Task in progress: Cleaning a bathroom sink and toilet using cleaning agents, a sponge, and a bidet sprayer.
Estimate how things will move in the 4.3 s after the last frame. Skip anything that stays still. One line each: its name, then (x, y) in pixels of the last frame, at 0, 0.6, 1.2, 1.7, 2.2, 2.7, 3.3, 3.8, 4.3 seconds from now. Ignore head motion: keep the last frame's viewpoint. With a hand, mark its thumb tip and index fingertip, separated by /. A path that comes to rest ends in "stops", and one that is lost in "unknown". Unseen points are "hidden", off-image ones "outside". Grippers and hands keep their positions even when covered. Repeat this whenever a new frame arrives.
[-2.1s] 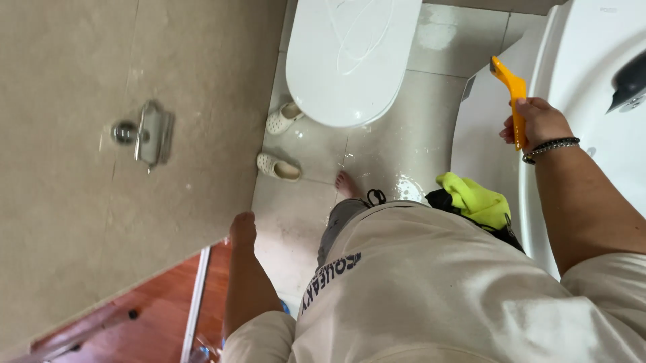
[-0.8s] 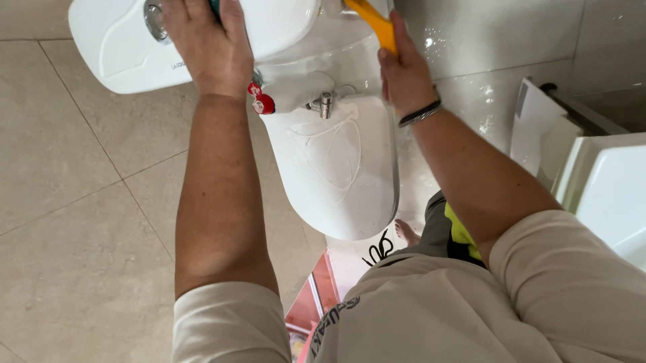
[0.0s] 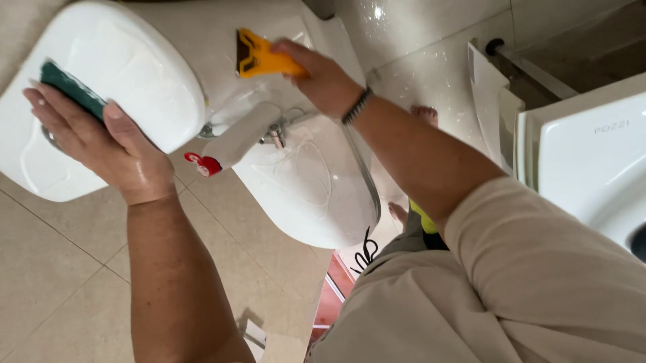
yellow scraper: (283, 63) (272, 36) (258, 51) (267, 63) (266, 66) (255, 76) (252, 60) (251, 68) (268, 59)
right hand: (292, 80)/(270, 50) (280, 44)/(267, 26) (264, 58)/(252, 36) (268, 75)/(257, 48) (268, 78)/(262, 53) (265, 87)/(255, 60) (261, 62)/(250, 44) (254, 67)/(239, 48) (261, 55)/(251, 40)

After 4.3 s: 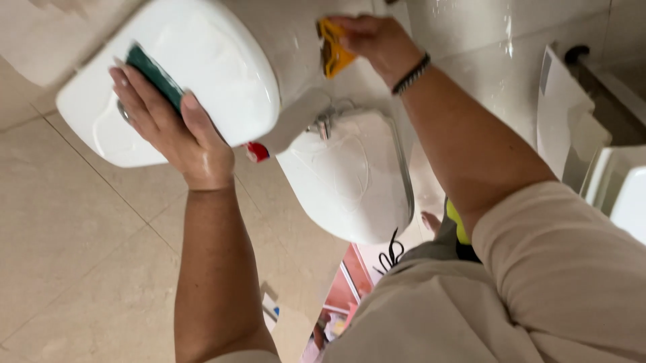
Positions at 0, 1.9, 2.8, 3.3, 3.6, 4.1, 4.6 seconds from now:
yellow scraper: (341, 43) hidden (332, 17) (318, 30) (310, 38) (328, 27) hidden
left hand: (180, 92)/(122, 68) (180, 101)/(122, 74) (182, 106)/(126, 80) (183, 108)/(125, 79) (182, 104)/(124, 74) (181, 99)/(118, 67) (175, 96)/(116, 69)

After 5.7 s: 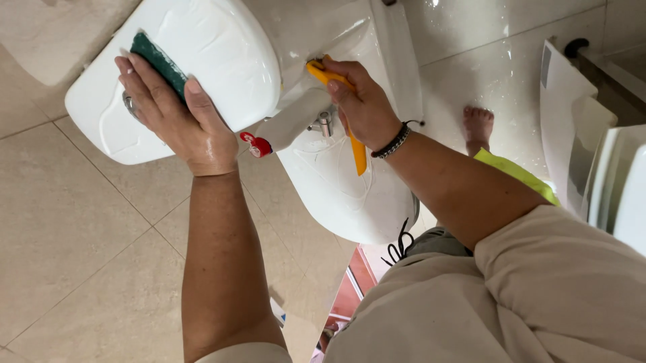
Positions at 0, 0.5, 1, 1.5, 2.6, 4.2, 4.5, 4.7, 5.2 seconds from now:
yellow scraper: (347, 106) (343, 78) (337, 60) (343, 53) (319, 62) (376, 128) (403, 145) (416, 151) (406, 178)
chrome bidet sprayer with coiled hose: (322, 124) (322, 124) (322, 124) (322, 124) (322, 124) (322, 124) (322, 124) (322, 124) (333, 111)
left hand: (185, 78)/(130, 59) (181, 73)/(126, 55) (178, 73)/(122, 51) (181, 79)/(126, 57) (187, 92)/(135, 69) unknown
right hand: (330, 80)/(323, 61) (320, 45)/(316, 36) (308, 22)/(314, 31) (327, 47)/(319, 24) (314, 60)/(318, 42) (367, 134)/(382, 126) (386, 156)/(389, 138) (403, 166)/(411, 138) (398, 193)/(406, 161)

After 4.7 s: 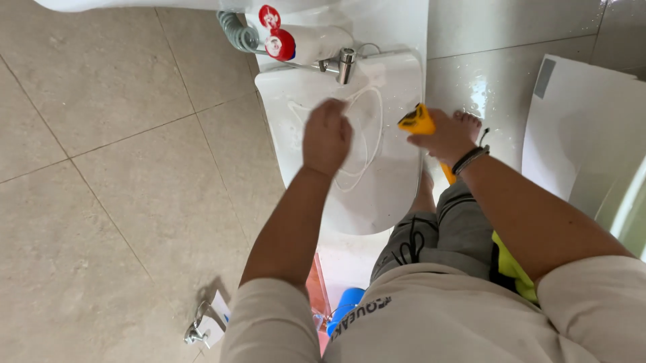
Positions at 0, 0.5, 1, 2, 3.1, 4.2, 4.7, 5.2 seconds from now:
yellow scraper: (426, 127) (410, 157) (420, 147) (451, 154) outside (428, 1) outside outside
chrome bidet sprayer with coiled hose: (338, 66) (341, 67) (290, 105) (427, 88) (441, 102) (449, 121) (414, 121) (409, 120)
left hand: (345, 118)/(345, 99) (328, 80)/(317, 61) (278, 113)/(268, 97) (431, 137)/(407, 99) (439, 144)/(408, 92) (442, 160)/(413, 106) (414, 160)/(379, 111) (409, 161)/(378, 112)
right hand: (410, 142)/(422, 114) (398, 172)/(411, 138) (406, 164)/(423, 128) (433, 173)/(454, 138) outside outside outside outside

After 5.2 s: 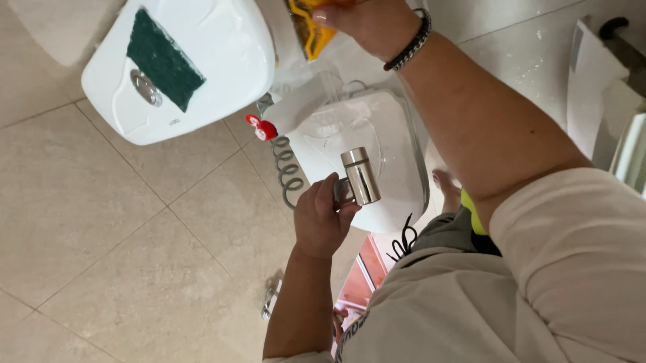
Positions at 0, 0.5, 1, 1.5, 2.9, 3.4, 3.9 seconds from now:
yellow scraper: (319, 22) (323, 36) (336, 40) (321, 32) (317, 42) hidden hidden
chrome bidet sprayer with coiled hose: (353, 180) (353, 183) (348, 181) (341, 174) (333, 172) (341, 170) (339, 167)
left hand: (364, 205)/(335, 175) (362, 203)/(332, 173) (359, 202)/(327, 172) (357, 200)/(326, 172) (348, 194)/(317, 168) (354, 192)/(322, 164) (354, 191)/(322, 164)
right hand: (329, 18)/(325, 3) (325, 28)/(318, 9) (327, 31)/(318, 12) (318, 31)/(315, 17) (326, 39)/(323, 16) unknown

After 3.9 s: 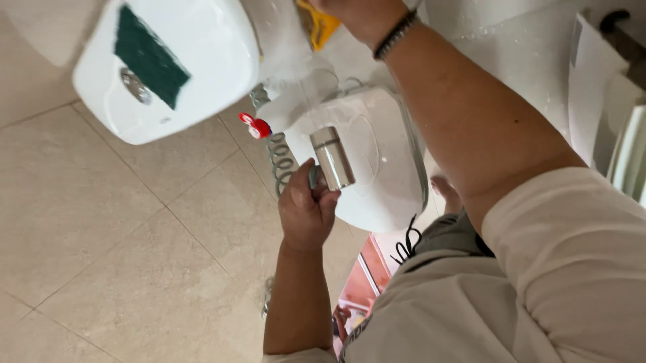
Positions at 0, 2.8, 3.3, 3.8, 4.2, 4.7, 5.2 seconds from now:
yellow scraper: hidden hidden (291, 17) (322, 27) (347, 34) (347, 60) (344, 64)
chrome bidet sprayer with coiled hose: (326, 164) (317, 152) (311, 154) (309, 153) (301, 161) (324, 162) (320, 163)
left hand: (342, 189)/(309, 161) (328, 177)/(296, 149) (323, 176)/(291, 149) (321, 178)/(289, 151) (318, 185)/(287, 160) (337, 187)/(306, 160) (335, 187)/(304, 162)

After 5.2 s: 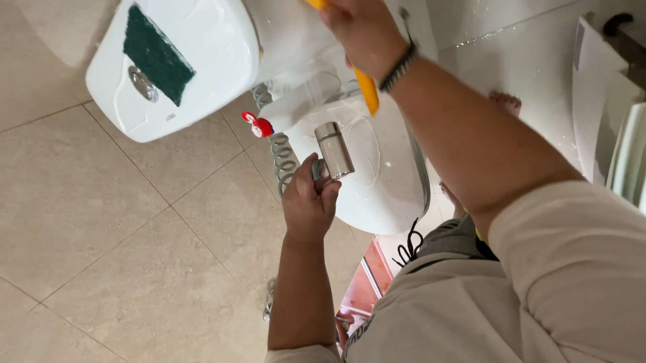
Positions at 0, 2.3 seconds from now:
yellow scraper: (353, 61) (323, 22)
right hand: (329, 25)/(320, 17) (317, 15)/(318, 11)

